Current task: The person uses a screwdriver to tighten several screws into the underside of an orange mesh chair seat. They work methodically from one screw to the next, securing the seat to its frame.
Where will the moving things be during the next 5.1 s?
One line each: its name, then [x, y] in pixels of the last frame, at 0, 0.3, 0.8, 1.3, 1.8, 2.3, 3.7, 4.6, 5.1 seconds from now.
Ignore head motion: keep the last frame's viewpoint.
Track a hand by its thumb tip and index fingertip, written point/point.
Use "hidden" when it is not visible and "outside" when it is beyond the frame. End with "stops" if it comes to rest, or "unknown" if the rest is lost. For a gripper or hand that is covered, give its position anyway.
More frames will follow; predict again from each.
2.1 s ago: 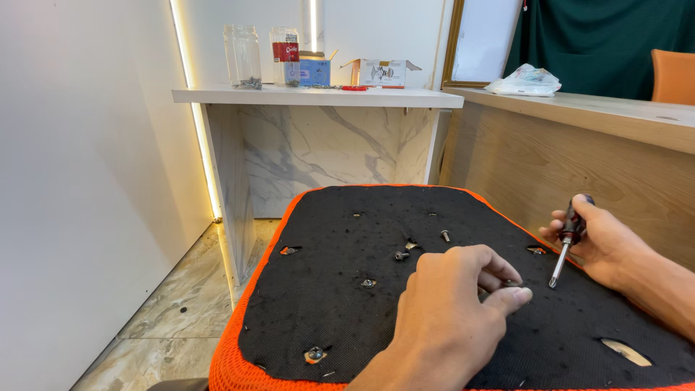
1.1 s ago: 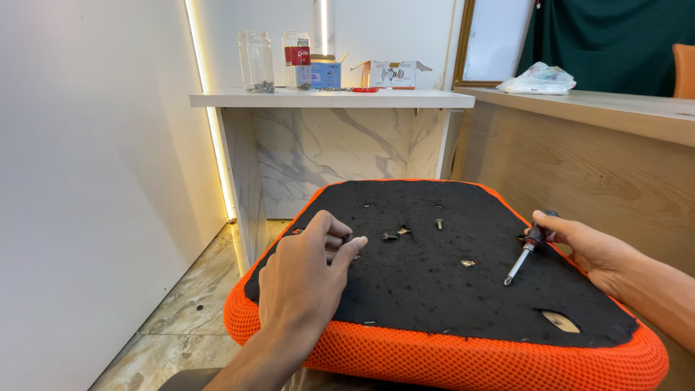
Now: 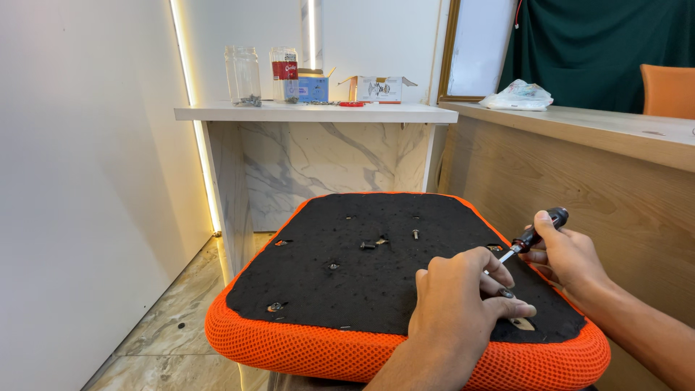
red and black screwdriver: [526, 241] [522, 234] [526, 230] [529, 227] [534, 219] [535, 218] [530, 221] [541, 215] [571, 193]
dark metal screw: [507, 293] [508, 291] [521, 298] [524, 303] [530, 305] [524, 298] [519, 296] stops
left hand: [529, 310]/[503, 290] [533, 306]/[500, 293] [540, 317]/[520, 302] [533, 316]/[519, 303] [545, 326]/[527, 305] [542, 319]/[518, 300] [524, 309]/[519, 292] [516, 316]/[509, 301] [523, 318]/[512, 302]
right hand: [541, 213]/[526, 234] [545, 204]/[527, 222] [549, 201]/[531, 214] [550, 198]/[533, 212] [555, 192]/[541, 196] [556, 193]/[543, 199] [552, 194]/[538, 207] [565, 189]/[553, 193] [606, 144]/[573, 150]

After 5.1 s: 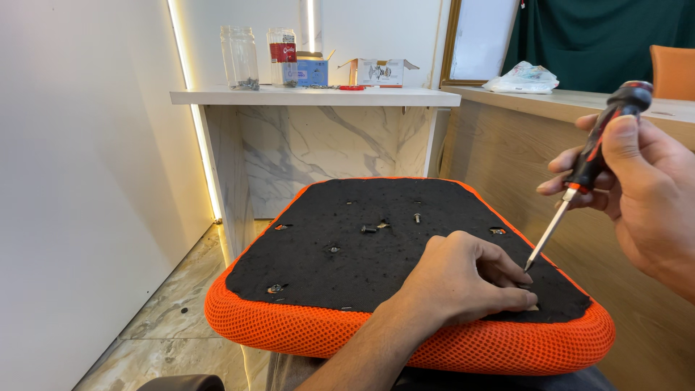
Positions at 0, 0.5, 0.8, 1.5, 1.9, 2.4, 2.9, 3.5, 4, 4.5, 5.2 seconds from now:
red and black screwdriver: [583, 177] [564, 185] [558, 187] [539, 189] [537, 192] [537, 186] [547, 198] [551, 178] [548, 178] [553, 180] [563, 185]
left hand: [528, 304]/[517, 289] [528, 306]/[514, 288] [535, 301]/[511, 291] [535, 303]/[514, 293] [547, 315]/[514, 297] [572, 363]/[515, 298] [539, 297]/[527, 282] [529, 282]/[517, 276] [528, 287]/[521, 278] [532, 299]/[525, 283] [544, 307]/[538, 291]
right hand: [624, 123]/[587, 131] [569, 143]/[578, 128] [556, 153]/[593, 97] [527, 161]/[543, 84] [518, 182]/[532, 98] [517, 184]/[534, 92] [537, 174]/[548, 109] [549, 156]/[572, 77] [539, 163]/[557, 75] [543, 159]/[573, 69] [551, 169]/[570, 70]

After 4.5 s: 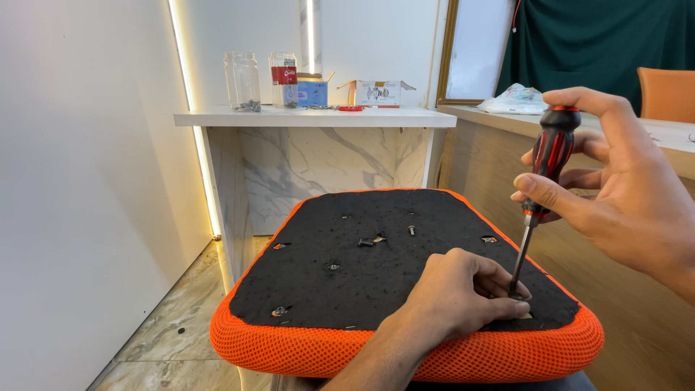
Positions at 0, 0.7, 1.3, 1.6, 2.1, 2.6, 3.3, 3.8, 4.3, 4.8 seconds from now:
red and black screwdriver: [538, 200] [546, 204] [559, 205] [552, 206] [558, 207] stops
dark metal screw: [511, 296] [524, 301] [539, 308] [537, 306] [535, 306] [533, 305] [536, 313] stops
left hand: [523, 314]/[517, 298] [535, 321]/[529, 305] [546, 328]/[539, 311] [546, 326]/[539, 309] [555, 326]/[537, 311] [548, 327]/[535, 309] [502, 300]/[505, 258] [485, 282]/[457, 259] stops
right hand: [528, 180]/[551, 98] [534, 190]/[547, 101] [546, 186]/[565, 101] [541, 192]/[537, 101] [547, 190]/[561, 111] [544, 200]/[571, 121] [542, 189]/[560, 102] [546, 195]/[566, 109] [544, 193]/[574, 108] [531, 168]/[552, 90]

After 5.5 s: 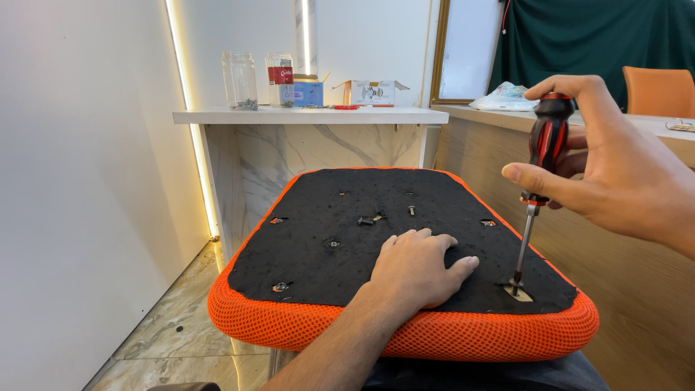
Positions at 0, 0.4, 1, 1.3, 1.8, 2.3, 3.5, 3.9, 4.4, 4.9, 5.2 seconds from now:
red and black screwdriver: [536, 188] [520, 191] [513, 195] [513, 197] [526, 196] [521, 194] [528, 193] [527, 196] stops
right hand: [527, 176]/[548, 107] [501, 177]/[515, 107] [493, 174]/[482, 101] [503, 179]/[510, 113] [504, 163]/[510, 94] [497, 178]/[479, 91] [511, 171]/[512, 95] [509, 177]/[518, 100] [516, 185]/[525, 108] [517, 186]/[519, 106] [511, 179]/[514, 108]

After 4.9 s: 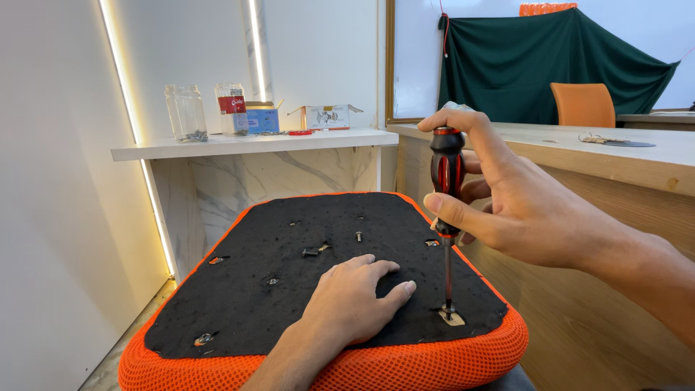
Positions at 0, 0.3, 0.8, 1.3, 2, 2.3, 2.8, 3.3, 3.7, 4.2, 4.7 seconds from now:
right hand: [436, 204]/[432, 129] [433, 197]/[432, 130] [424, 183]/[418, 119] [432, 199]/[424, 127] [425, 205]/[417, 124] [427, 201]/[429, 124] [436, 206]/[449, 134] [414, 193]/[422, 115] [421, 188]/[420, 115] [434, 196]/[444, 127] [436, 194]/[449, 132]

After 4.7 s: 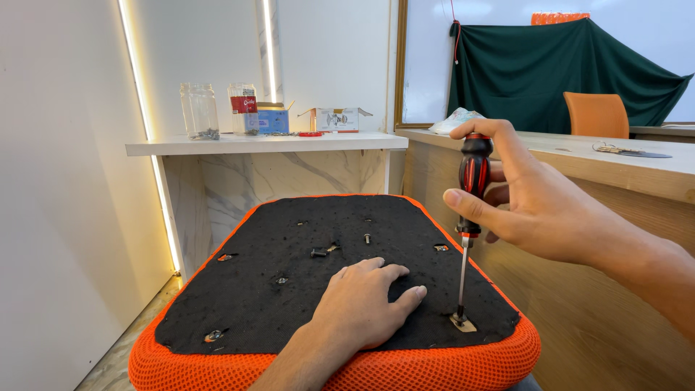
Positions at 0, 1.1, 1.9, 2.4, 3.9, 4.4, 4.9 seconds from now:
right hand: [451, 199]/[464, 137] [448, 190]/[443, 121] [450, 206]/[449, 144] [440, 205]/[433, 126] [446, 195]/[427, 127] [450, 215]/[447, 140] [445, 206]/[454, 139]

